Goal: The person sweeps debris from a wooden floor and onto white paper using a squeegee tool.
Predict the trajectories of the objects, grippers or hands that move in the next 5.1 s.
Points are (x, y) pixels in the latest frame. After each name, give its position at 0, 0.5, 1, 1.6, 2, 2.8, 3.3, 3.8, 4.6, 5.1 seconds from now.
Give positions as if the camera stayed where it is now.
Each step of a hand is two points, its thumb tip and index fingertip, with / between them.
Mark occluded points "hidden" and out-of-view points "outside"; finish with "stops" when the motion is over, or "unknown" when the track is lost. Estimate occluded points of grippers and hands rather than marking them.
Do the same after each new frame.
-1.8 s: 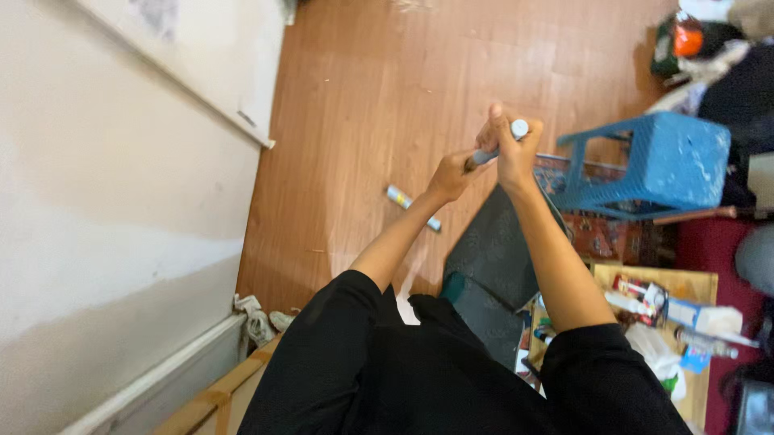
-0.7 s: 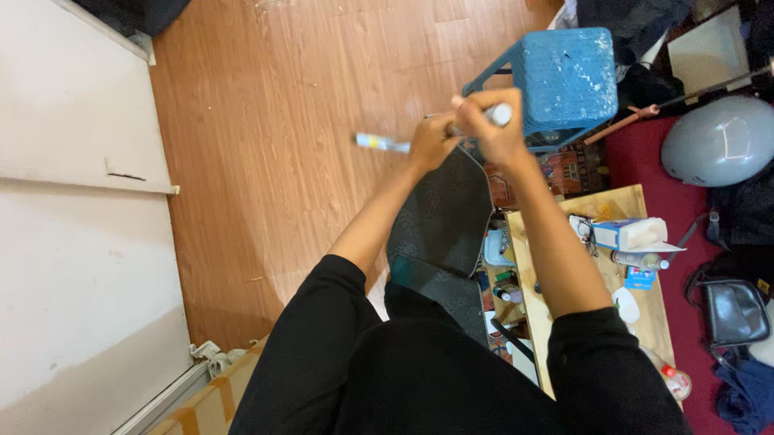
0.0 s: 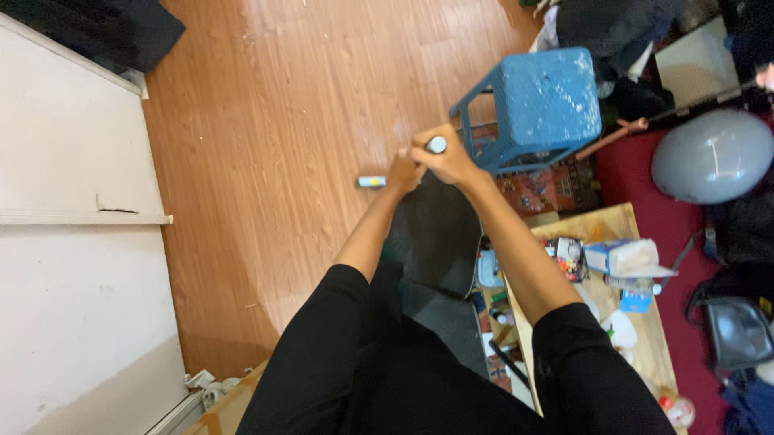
long-handled squeegee broom with light blue head: (405, 169) (334, 13) (305, 64) outside outside (229, 99) outside (158, 11) outside outside
left hand: (430, 157)/(428, 153) (368, 34)/(366, 31) (327, 40)/(326, 48) outside outside (245, 72)/(244, 79) (224, 1)/(224, 3) (179, 6)/(180, 7) outside outside
right hand: (408, 153)/(429, 162) (342, 18)/(358, 26) outside/(319, 1) outside outside (203, 33)/(220, 36) outside outside outside outside

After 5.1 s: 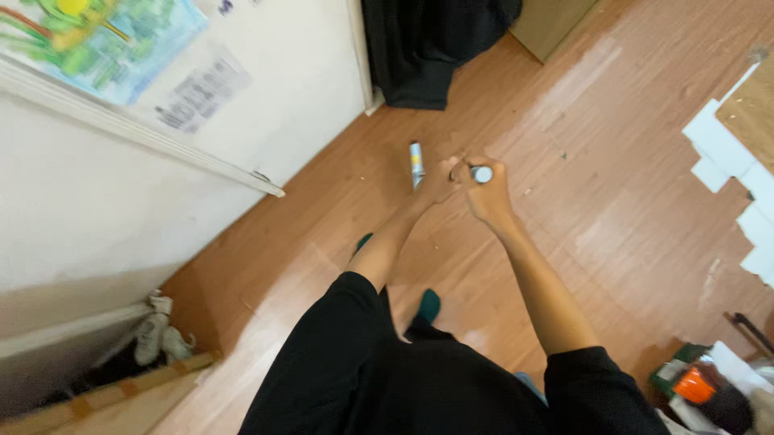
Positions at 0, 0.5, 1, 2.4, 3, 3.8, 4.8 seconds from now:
long-handled squeegee broom with light blue head: (447, 176) (360, 186) (457, 172) (491, 307) (536, 369) (540, 321) (610, 417)
left hand: (462, 182)/(457, 181) (383, 192)/(386, 195) (470, 195)/(467, 194) (478, 319)/(477, 311) (516, 389)/(518, 382) (520, 337)/(523, 331) (603, 421)/(604, 418)
right hand: (454, 169)/(455, 180) (400, 164)/(401, 178) (433, 173)/(436, 180) (528, 330)/(510, 332) (595, 425)/(570, 419) (583, 352)/(562, 344) (682, 422)/(659, 433)

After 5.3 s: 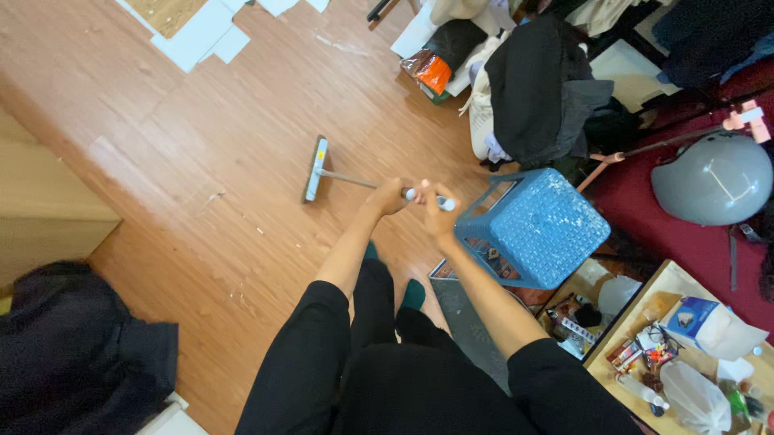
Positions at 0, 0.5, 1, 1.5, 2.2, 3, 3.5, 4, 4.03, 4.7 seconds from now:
long-handled squeegee broom with light blue head: (377, 187) (456, 142) (333, 91) (332, 58) (351, 11) outside outside outside outside outside
left hand: (412, 199)/(415, 195) (472, 144)/(472, 141) (362, 101)/(359, 99) (364, 70)/(376, 55) (376, 24)/(374, 20) outside outside outside outside outside
right hand: (425, 181)/(420, 196) (456, 108)/(457, 122) (326, 50)/(333, 71) (359, 5)/(360, 28) outside outside outside outside outside outside

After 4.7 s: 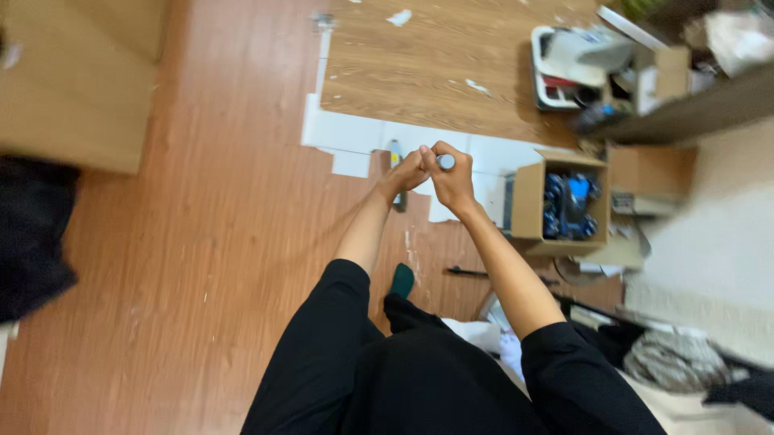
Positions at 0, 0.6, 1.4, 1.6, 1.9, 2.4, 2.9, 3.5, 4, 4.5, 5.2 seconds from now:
long-handled squeegee broom with light blue head: (418, 169) (237, 237) (240, 254) (250, 188) (239, 115) (189, 246) (226, 279) (184, 144) (103, 327) (129, 327) (111, 202)
left hand: (433, 166)/(430, 166) (280, 218)/(271, 211) (262, 213)/(262, 211) (273, 157)/(272, 150) (273, 123)/(271, 118) (204, 211)/(205, 222) (234, 240)/(237, 240) (217, 125)/(214, 124) (128, 275)/(134, 278) (161, 275)/(161, 276) (148, 193)/(142, 179)
right hand: (423, 149)/(428, 164) (228, 214)/(246, 231) (211, 207)/(230, 211) (236, 163)/(247, 164) (242, 156)/(243, 151) (122, 235)/(148, 236) (190, 245)/(208, 246) (149, 169)/(168, 163) outside/(20, 343) (73, 307)/(95, 309) (45, 259)/(67, 249)

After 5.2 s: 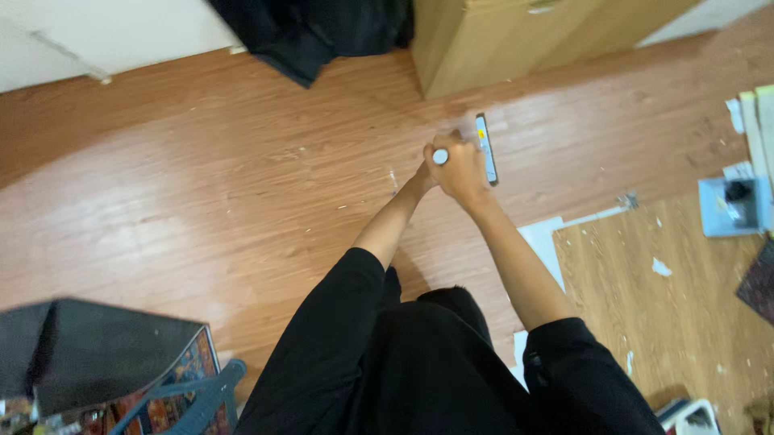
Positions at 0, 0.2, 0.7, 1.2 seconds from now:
long-handled squeegee broom with light blue head: (466, 152) (418, 151) (319, 177) (513, 143)
left hand: (465, 162)/(470, 150) (430, 142)/(427, 126) (356, 165)/(354, 166) (526, 147)/(520, 148)
right hand: (425, 143)/(436, 153) (388, 117)/(402, 134) (353, 141)/(361, 160) (565, 101)/(563, 124)

